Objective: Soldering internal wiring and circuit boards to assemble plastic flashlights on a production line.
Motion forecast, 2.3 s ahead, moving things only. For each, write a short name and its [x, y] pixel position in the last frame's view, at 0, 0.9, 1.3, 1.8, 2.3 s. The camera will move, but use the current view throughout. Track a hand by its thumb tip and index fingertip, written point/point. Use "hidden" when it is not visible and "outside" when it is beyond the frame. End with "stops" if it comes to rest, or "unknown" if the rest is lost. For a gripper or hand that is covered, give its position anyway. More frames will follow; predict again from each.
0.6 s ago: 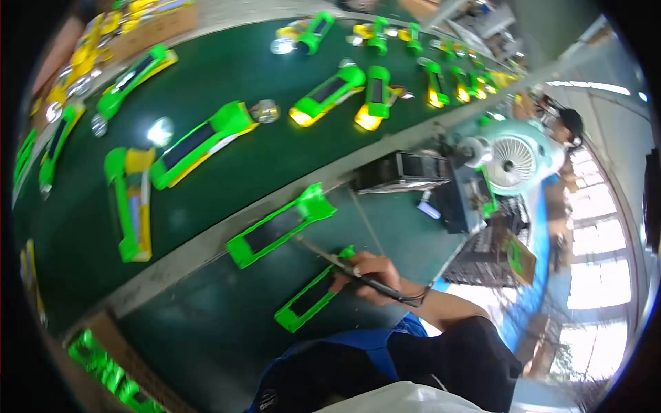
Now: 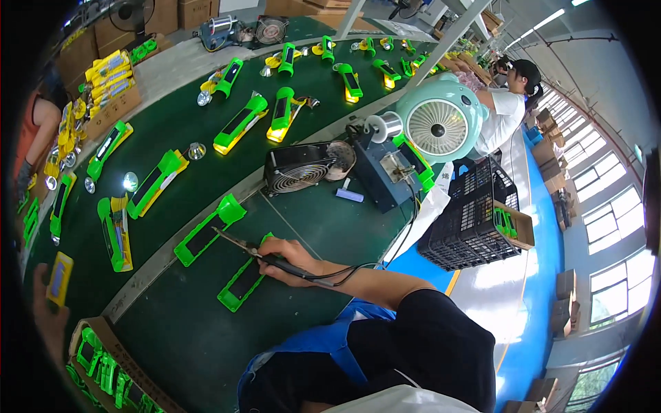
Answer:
soldering iron: [277, 262] [353, 242] [325, 254] [321, 262] [321, 263]
yellow flashlight half with circuit board and reflector: [72, 341] [266, 292] stops
right hand: [265, 271]/[262, 253] [366, 235]/[353, 233] [330, 250]/[325, 243] [323, 260]/[322, 253] [325, 262]/[322, 253]

